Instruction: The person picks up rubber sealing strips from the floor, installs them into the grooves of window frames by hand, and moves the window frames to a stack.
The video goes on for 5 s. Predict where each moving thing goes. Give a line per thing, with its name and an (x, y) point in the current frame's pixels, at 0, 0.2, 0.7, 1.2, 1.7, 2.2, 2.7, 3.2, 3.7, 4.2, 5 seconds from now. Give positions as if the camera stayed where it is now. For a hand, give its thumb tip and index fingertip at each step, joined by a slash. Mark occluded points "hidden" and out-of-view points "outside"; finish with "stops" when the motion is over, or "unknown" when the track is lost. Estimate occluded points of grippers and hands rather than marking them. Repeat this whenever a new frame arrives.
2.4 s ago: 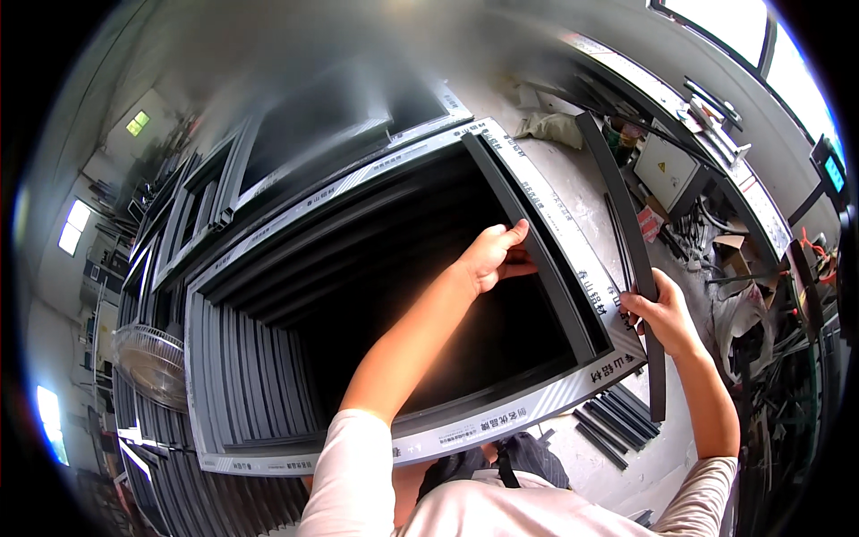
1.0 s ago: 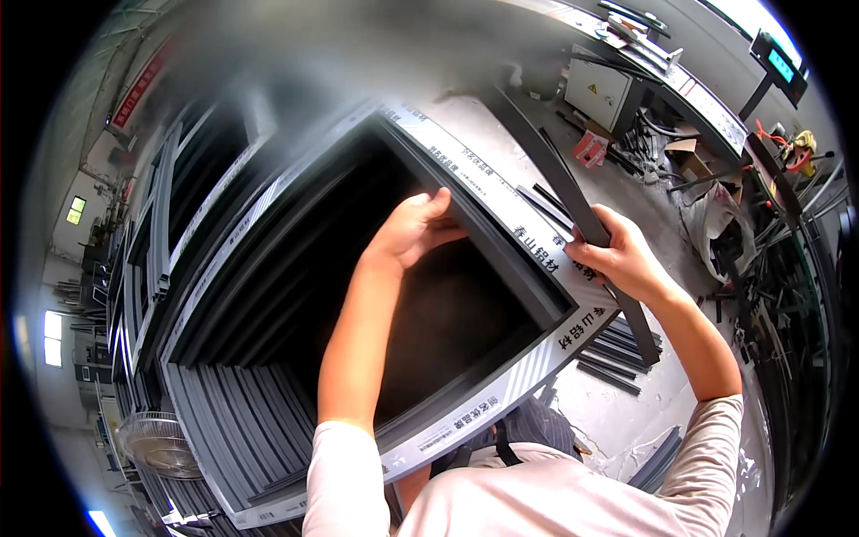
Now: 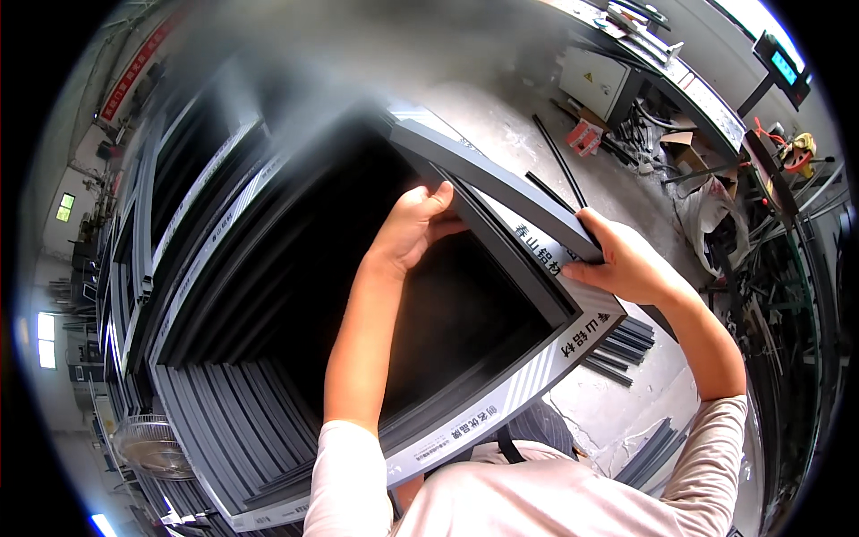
gray window frame with white printed film: (376, 320) (376, 320) (376, 320) (334, 302) (307, 337) (329, 327) (252, 410) (255, 402) stops
dark gray sealing strip: (490, 235) (490, 232) (488, 224) (470, 189) (470, 189) hidden hidden hidden hidden hidden hidden
dark gray sealing strip: (550, 217) (547, 216) (548, 216) (560, 197) (555, 183) (571, 92) (252, 396) (222, 470) (222, 428) (228, 441) (247, 406)
left hand: (452, 180)/(465, 190) (453, 177)/(464, 187) (460, 180)/(462, 186) (332, 408)/(331, 400) (319, 480)/(329, 482) (406, 425)/(397, 438) (328, 515)/(307, 503) (233, 527)/(246, 513) (228, 474)/(227, 465) (232, 449)/(240, 447) (235, 452)/(242, 446)
right hand: (570, 270)/(577, 231) (568, 270)/(574, 230) (569, 270)/(569, 229) (562, 247)/(564, 222) (556, 220)/(543, 195) (619, 134)/(605, 111) (266, 427)/(269, 388) (199, 462)/(208, 462) (206, 421)/(212, 420) (210, 429)/(215, 431) (230, 400)/(238, 383)

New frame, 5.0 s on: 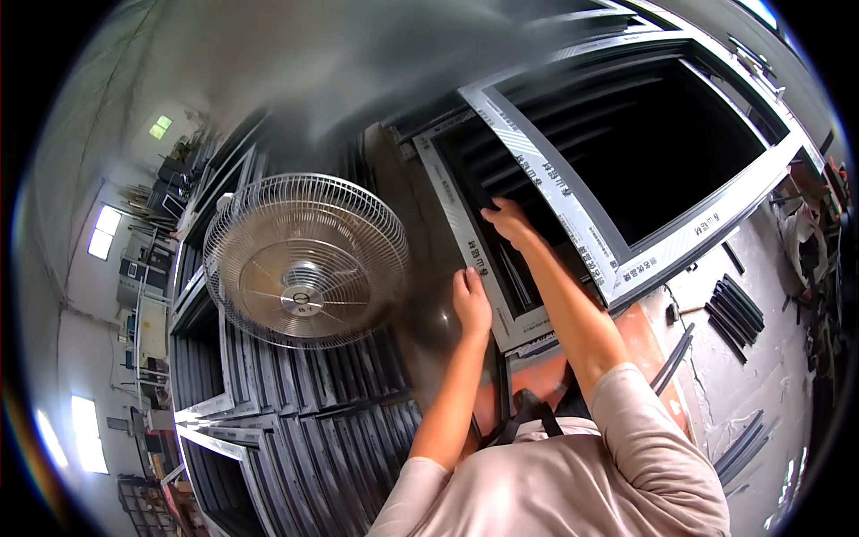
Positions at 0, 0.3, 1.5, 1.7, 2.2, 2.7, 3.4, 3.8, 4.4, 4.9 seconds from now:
dark gray sealing strip: (491, 228) (475, 235) (484, 247) (484, 246) (482, 239) (479, 221) (361, 166) (344, 101) (364, 84) hidden
left hand: (469, 269)/(470, 272) (458, 273)/(463, 277) (465, 278)/(474, 285) (464, 277)/(471, 285) (465, 278)/(469, 286) (467, 273)/(469, 279) (471, 265)/(475, 274) (457, 364)/(453, 363) (373, 508)/(376, 508) outside
right hand: (478, 211)/(487, 201) (457, 214)/(472, 204) (468, 223)/(473, 211) (468, 224)/(475, 209) (458, 219)/(478, 227) (465, 224)/(485, 227) (411, 206)/(425, 176) (354, 106)/(365, 96) (365, 72)/(379, 68) (218, 336)/(195, 333)

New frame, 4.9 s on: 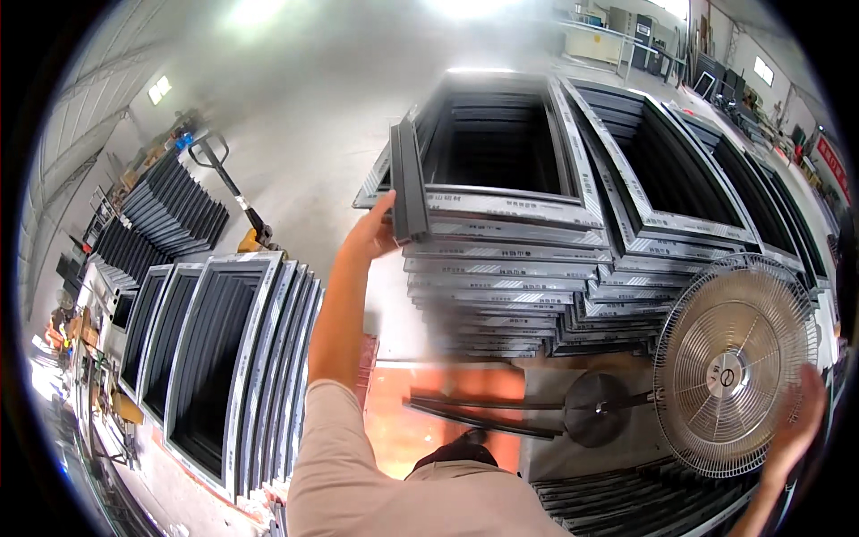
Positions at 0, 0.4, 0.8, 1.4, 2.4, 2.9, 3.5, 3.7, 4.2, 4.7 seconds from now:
dark gray sealing strip: (417, 180) (432, 196) (514, 270) (665, 425) outside outside outside stops
dark gray sealing strip: (409, 180) (422, 197) (502, 268) (665, 412) (697, 530) outside stops
dark gray sealing strip: (399, 184) (409, 198) (469, 250) (663, 390) (705, 519) (700, 526) (699, 529) (700, 530) (697, 531) (693, 533)
left hand: (394, 195)/(401, 213) (442, 230)/(453, 233) (497, 351)/(500, 338) (611, 467)/(620, 457) outside/(670, 532) outside/(666, 535) outside stops
right hand: (772, 387)/(783, 362) (500, 253)/(509, 233) (500, 313)/(506, 306) (598, 492)/(621, 486) outside outside outside outside outside outside

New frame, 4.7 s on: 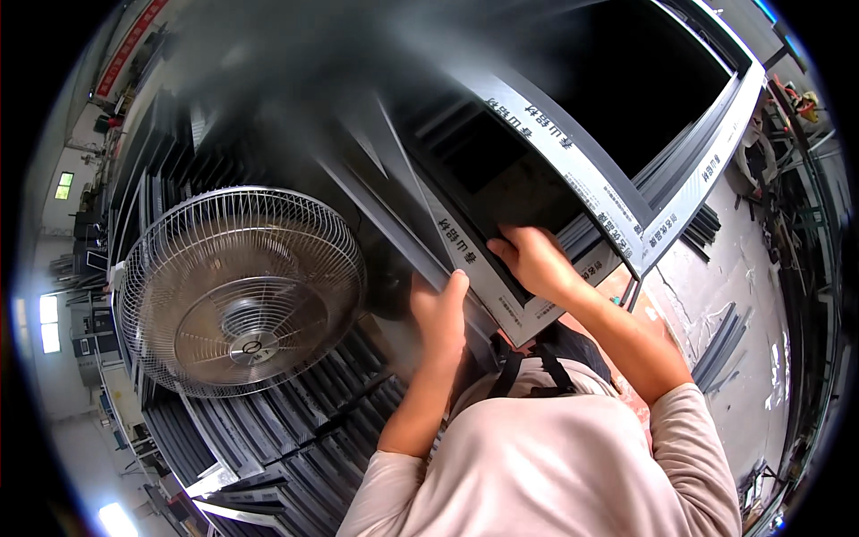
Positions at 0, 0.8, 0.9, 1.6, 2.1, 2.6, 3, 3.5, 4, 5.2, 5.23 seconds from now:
gray window frame with white printed film: (561, 134) (561, 134) (561, 134) (561, 134) (561, 134) (561, 134) (561, 134) (561, 134) (548, 121) (542, 127) (542, 127)
dark gray sealing strip: (463, 204) (465, 203) (466, 202) (436, 194) (440, 192) (448, 186) (437, 191) (438, 191) (443, 196) (458, 195) (458, 196)
dark gray sealing strip: (419, 208) (408, 210) (404, 214) (416, 216) (417, 213) (419, 212) (409, 215) (409, 220) (408, 226) (447, 204) (446, 205)
dark gray sealing strip: (405, 242) (399, 242) (396, 248) (381, 230) (386, 226) (386, 226) (378, 226) (379, 226) (391, 238) (419, 200) (418, 201)
left hand: (458, 273)/(441, 250) (453, 271)/(436, 250) (449, 271)/(433, 251) (458, 274)/(443, 254) (458, 271)/(446, 253) (460, 272)/(443, 253) (454, 273)/(437, 254) (453, 270)/(436, 251) (450, 266)/(433, 247) (478, 244)/(463, 234) (479, 244)/(464, 234)
right hand: (495, 241)/(503, 240) (499, 258)/(501, 244) (497, 258)/(500, 242) (397, 137)/(411, 139) (402, 137)/(415, 143) (407, 130)/(413, 140) (397, 139)/(416, 148) (397, 139)/(420, 151) (448, 208)/(472, 201) (494, 216)/(510, 210) (495, 215)/(511, 213)

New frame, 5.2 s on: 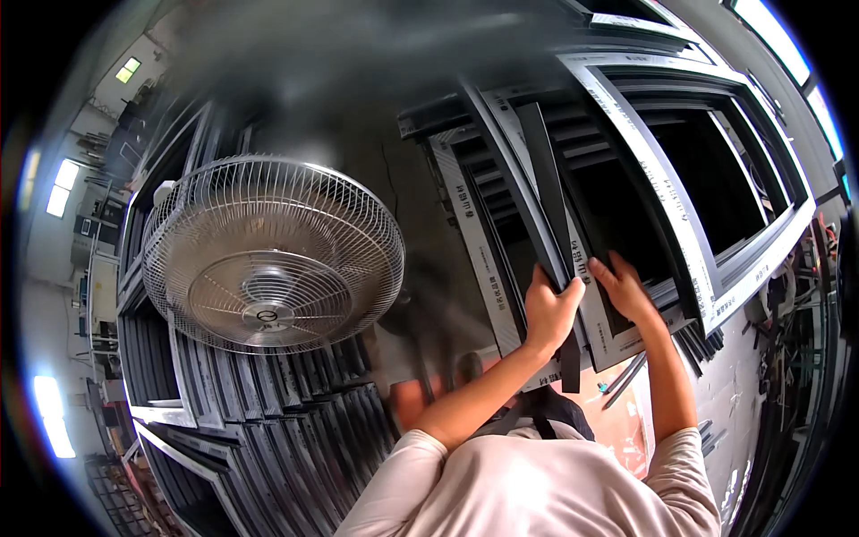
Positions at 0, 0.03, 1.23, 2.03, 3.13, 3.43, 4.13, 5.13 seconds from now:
dark gray sealing strip: (557, 235) (556, 235) (490, 268) (500, 263) (501, 269) (503, 277) (510, 276) (512, 272)
dark gray sealing strip: (533, 222) (532, 222) (458, 259) (461, 270) (472, 288) (473, 294) stops
left hand: (574, 279)/(558, 267) (574, 279)/(559, 267) (506, 329)/(496, 304) (488, 327)/(477, 315) (496, 324)/(481, 307) (497, 325)/(482, 307) (499, 324)/(488, 310) (498, 320)/(483, 301)
right hand: (590, 261)/(596, 263) (591, 260)/(596, 265) (519, 373)/(527, 335) (507, 280)/(510, 276) (503, 282)/(505, 275) (506, 284)/(509, 270) (509, 289)/(510, 279) (513, 290)/(514, 291)

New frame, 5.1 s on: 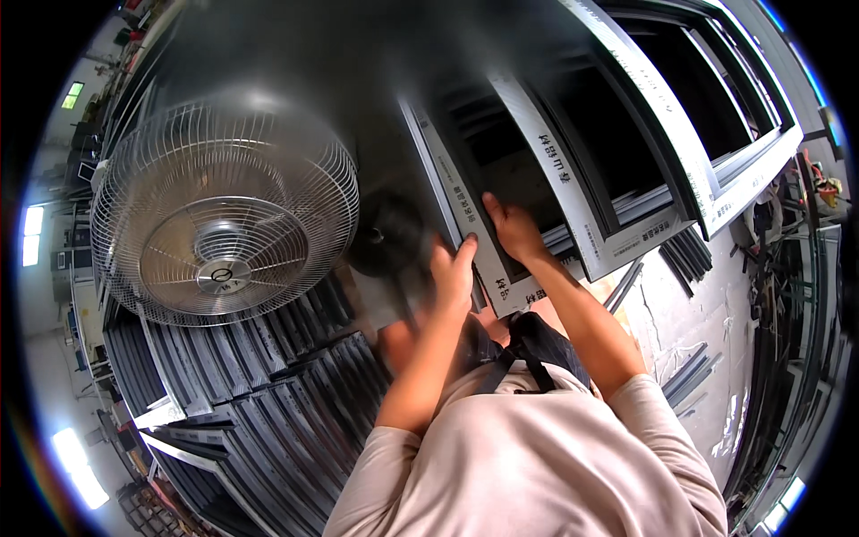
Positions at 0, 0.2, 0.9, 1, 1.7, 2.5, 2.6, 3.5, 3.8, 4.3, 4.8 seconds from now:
dark gray sealing strip: (483, 188) (477, 182) (485, 178) (485, 176) (609, 126) (674, 128) (677, 131) (686, 138) stops
dark gray sealing strip: (446, 212) (442, 206) (436, 188) (437, 186) (443, 188) (461, 198) (462, 199) (480, 171) (478, 170) (484, 171) (484, 177)
left hand: (471, 237)/(453, 219) (472, 238)/(454, 219) (471, 237)/(454, 222) (473, 237)/(457, 225) (444, 240)/(460, 253) (486, 250)/(466, 246) (488, 244)/(468, 243) (469, 223)/(456, 219) stops
right hand: (485, 203)/(487, 206) (480, 207)/(494, 213) (496, 200)/(517, 200) (491, 203)/(511, 203) (640, 253)/(663, 219) (712, 234)/(730, 211) (724, 230)/(748, 209) (498, 204)/(497, 192) (497, 202)/(496, 191) (505, 200)/(511, 184) (506, 202)/(507, 190)

